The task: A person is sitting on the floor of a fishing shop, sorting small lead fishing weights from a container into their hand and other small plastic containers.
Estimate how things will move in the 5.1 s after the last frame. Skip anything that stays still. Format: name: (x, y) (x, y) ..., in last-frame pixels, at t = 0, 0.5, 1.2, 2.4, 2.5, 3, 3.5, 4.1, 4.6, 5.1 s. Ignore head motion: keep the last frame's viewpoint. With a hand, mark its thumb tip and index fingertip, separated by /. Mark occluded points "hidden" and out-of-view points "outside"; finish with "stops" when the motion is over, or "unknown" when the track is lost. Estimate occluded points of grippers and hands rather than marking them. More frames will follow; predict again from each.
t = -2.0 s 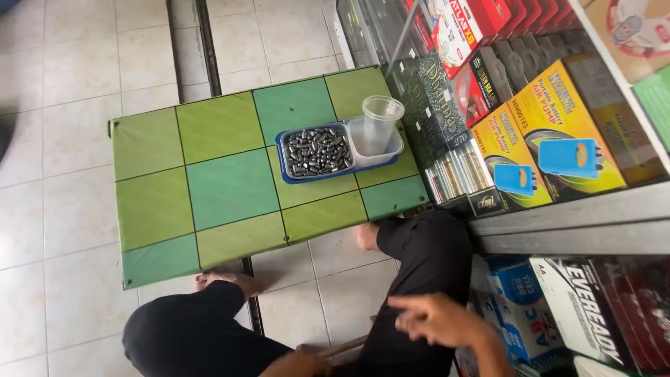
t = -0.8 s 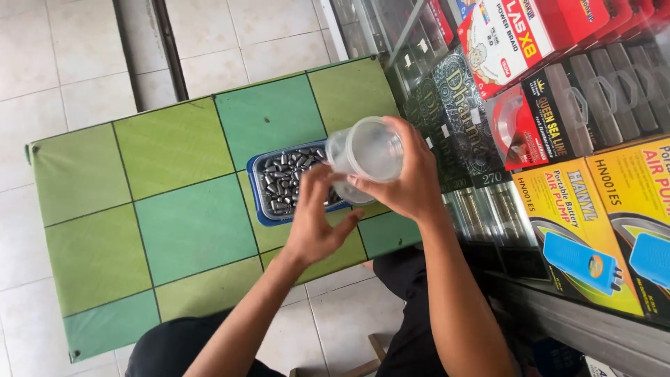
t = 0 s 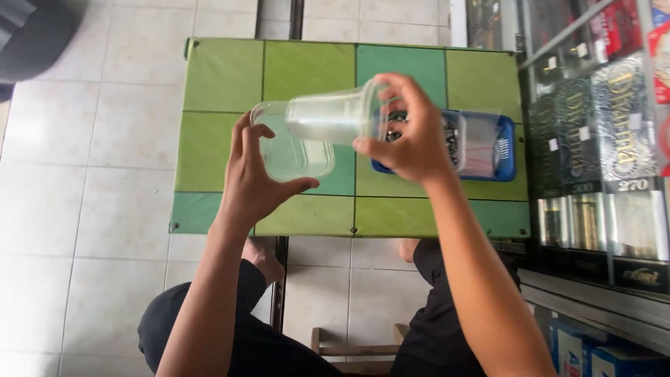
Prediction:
clear square plastic container: (293, 145) (254, 161) (240, 154) (240, 154) (240, 154) (267, 148) (257, 151) stops
clear plastic cup: (327, 116) (325, 114) (332, 116) (307, 112) stops
clear plastic cup: (339, 115) (338, 114) (375, 101) (356, 100) (356, 100) (358, 98) (360, 100) (360, 100) (360, 100) (353, 103)
blue plastic basket: (444, 146) (444, 146) (444, 146) (444, 146) (444, 146) (444, 146) (444, 146) (448, 134) (462, 124) (465, 122)
clear tub of lead weights: (419, 138) (419, 138) (419, 138) (419, 138) (419, 138) (419, 138) (419, 138) (425, 131) (440, 122) (444, 115)
left hand: (317, 184)/(269, 134) (273, 199)/(231, 169) (330, 142)/(323, 80) (324, 146)/(282, 85) (327, 153)/(277, 82) (300, 173)/(259, 102) (353, 186)/(346, 167) (393, 164)/(383, 131) (412, 165)/(401, 121) (322, 155)/(291, 80)
right hand: (347, 141)/(374, 71) (344, 131)/(370, 81) (390, 117)/(397, 57) (334, 120)/(340, 88) (334, 118)/(340, 90) (331, 120)/(336, 86) (453, 161)/(468, 128) (477, 176)/(478, 169) (502, 170)/(504, 154) (359, 137)/(343, 116)

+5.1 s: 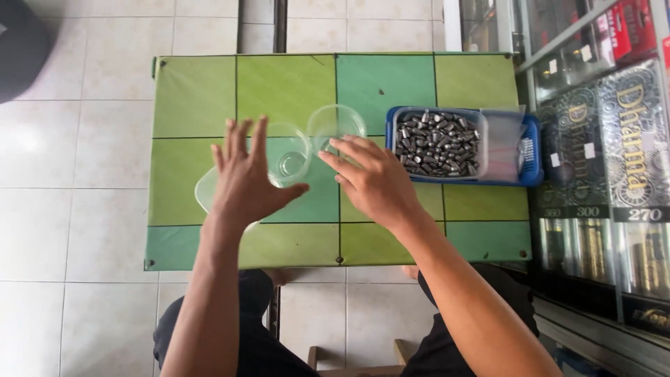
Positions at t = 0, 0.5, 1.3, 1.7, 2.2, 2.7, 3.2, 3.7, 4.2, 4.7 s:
clear square plastic container: (218, 192) (218, 192) (270, 188) (255, 189) stops
clear plastic cup: (283, 153) (314, 158) (310, 150) stops
clear plastic cup: (336, 133) (367, 135) (368, 132) stops
clear tub of lead weights: (439, 145) (439, 145) (439, 145) (439, 145) (431, 141) (432, 141) (436, 143) (464, 156) (447, 237) (431, 218)
left hand: (303, 193)/(264, 115) (330, 185)/(303, 123) (299, 224)/(261, 146) (358, 248)/(345, 210) (394, 161)/(384, 152) (392, 152)/(386, 157) (397, 147)/(390, 152) (417, 172)/(416, 171) (401, 256)/(395, 248) (391, 235)/(386, 232)
right hand: (342, 174)/(322, 153) (366, 161)/(348, 156) (360, 167)/(357, 143) (485, 142)/(495, 121) (474, 161)/(475, 148) (475, 153)/(470, 158) (485, 138)/(475, 153) (520, 149)/(508, 162) (511, 236)/(502, 237) (482, 214)/(477, 220)

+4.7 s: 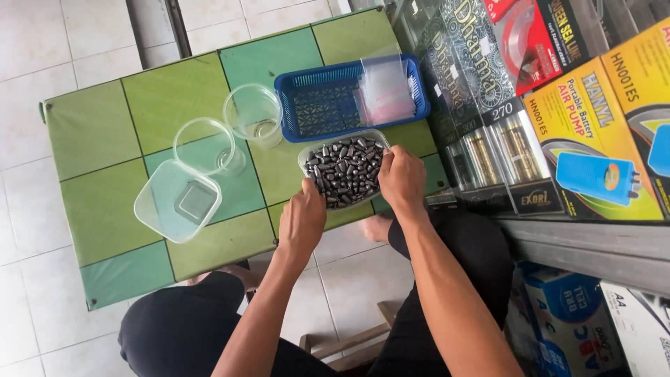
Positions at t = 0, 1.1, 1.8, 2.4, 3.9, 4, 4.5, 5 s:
clear plastic cup: (208, 148) (208, 148) (215, 141) (215, 135) stops
left hand: (315, 198)/(312, 197) (311, 189)/(300, 190) (234, 156)/(189, 116) (246, 167)/(211, 126) (311, 221)/(307, 180) stops
right hand: (386, 152)/(388, 160) (387, 119)/(383, 117) (264, 132)/(250, 126) (279, 137)/(265, 113) (329, 169)/(332, 158) (331, 167)/(335, 158) (325, 169)/(325, 157) (328, 169)/(328, 159)

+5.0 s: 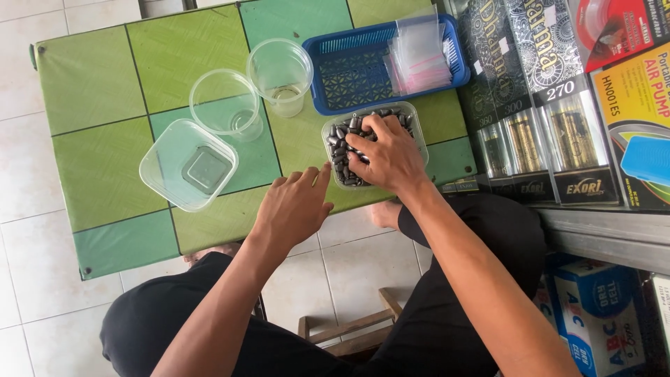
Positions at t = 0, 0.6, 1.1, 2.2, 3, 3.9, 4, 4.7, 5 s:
handful of lead weights: hidden (370, 149) (365, 146) (368, 145) (362, 152) (262, 145) (244, 147) (207, 164) (228, 157)
small lead weight: hidden hidden hidden hidden hidden hidden hidden (180, 112) (213, 109)
left hand: (325, 208)/(326, 166) (329, 198)/(324, 168) (342, 159)/(342, 151) (360, 109)/(392, 101) (357, 114)/(389, 107) (237, 122)/(256, 130) (227, 130)/(243, 134) (187, 127)/(193, 144) (200, 126)/(217, 109)
right hand: (350, 152)/(350, 142) (356, 152)/(357, 147) (361, 129)/(362, 136) (359, 126)/(354, 133) (347, 128)/(353, 141) (227, 129)/(217, 129) (217, 115)/(186, 118) (156, 118)/(163, 92) (205, 121)/(220, 93)

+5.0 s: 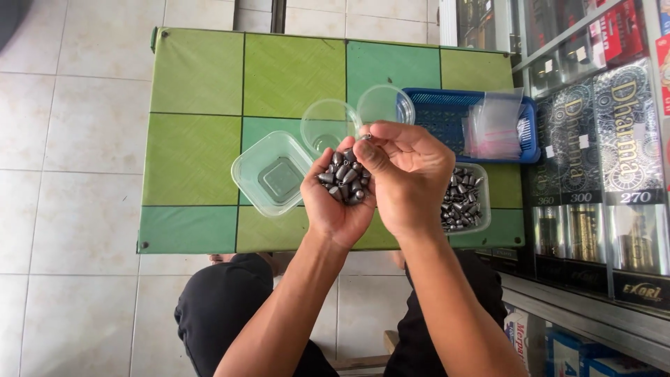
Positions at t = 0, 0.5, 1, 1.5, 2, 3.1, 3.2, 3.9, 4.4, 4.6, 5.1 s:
handful of lead weights: (344, 177) (306, 171) (323, 171) (321, 166) (311, 167) (267, 169) (270, 169) (291, 170) (300, 172) (307, 171) (310, 169)
small lead weight: (367, 138) (402, 113) (388, 127) hidden hidden hidden hidden hidden hidden hidden hidden
small lead weight: hidden hidden hidden hidden (326, 173) (334, 158) (331, 161) hidden hidden hidden hidden
small lead weight: hidden hidden hidden hidden hidden hidden hidden (309, 177) (394, 125) (387, 131) (374, 142)
left hand: (328, 143)/(351, 134) (285, 140)/(306, 127) (301, 139)/(325, 129) (301, 136)/(323, 125) (287, 141)/(309, 129) (238, 145)/(260, 127) (240, 145)/(262, 128) (264, 147)/(285, 131) (278, 144)/(299, 130) (285, 142)/(307, 129) (288, 142)/(310, 128)
right hand: (358, 147)/(376, 127) (402, 116)/(404, 111) (392, 129)/(385, 129) (386, 125)/(386, 120) (329, 182)/(326, 178) (338, 156)/(336, 155) (335, 157)/(333, 155) (315, 172)/(311, 173) (393, 108)/(400, 118) (386, 119)/(392, 126) (379, 128)/(384, 124)

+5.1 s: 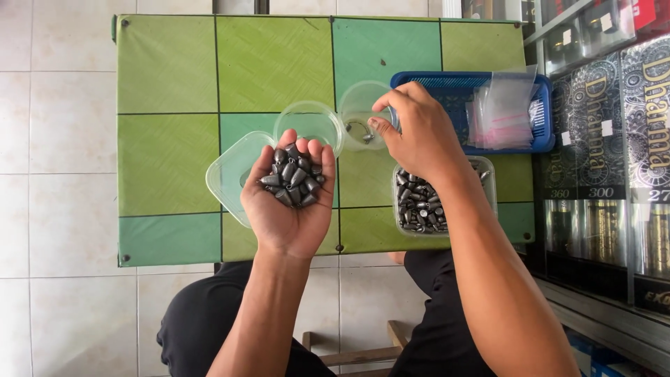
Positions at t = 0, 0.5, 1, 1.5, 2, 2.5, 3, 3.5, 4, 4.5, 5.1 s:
handful of lead weights: (292, 176) (263, 176) (240, 176) (238, 176) (260, 176) (275, 178) (286, 181) (288, 181) (284, 180) (285, 181) (295, 184)
small lead weight: hidden (289, 176) (293, 144) hidden hidden hidden hidden hidden hidden hidden hidden
small lead weight: hidden hidden hidden hidden (276, 184) (302, 177) (369, 118) hidden hidden hidden hidden
small lead weight: hidden hidden hidden hidden hidden hidden hidden hidden (293, 192) (306, 185) (367, 126)
left hand: (265, 146)/(289, 129) (235, 151)/(255, 133) (206, 153)/(224, 134) (205, 153)/(223, 134) (221, 154)/(244, 133) (245, 150)/(267, 133) (261, 152)/(284, 135) (263, 152)/(285, 132) (264, 157)/(281, 133) (266, 158)/(282, 135) (278, 159)/(296, 136)
right hand: (373, 121)/(378, 116) (306, 185)/(286, 170) (296, 152)/(293, 138) (298, 134)/(291, 115) (282, 204)/(284, 184) (308, 187)/(307, 165) (371, 128)/(364, 114) (356, 124)/(346, 119) (301, 192)/(292, 189) (314, 175)/(305, 177) (374, 116)/(366, 115)

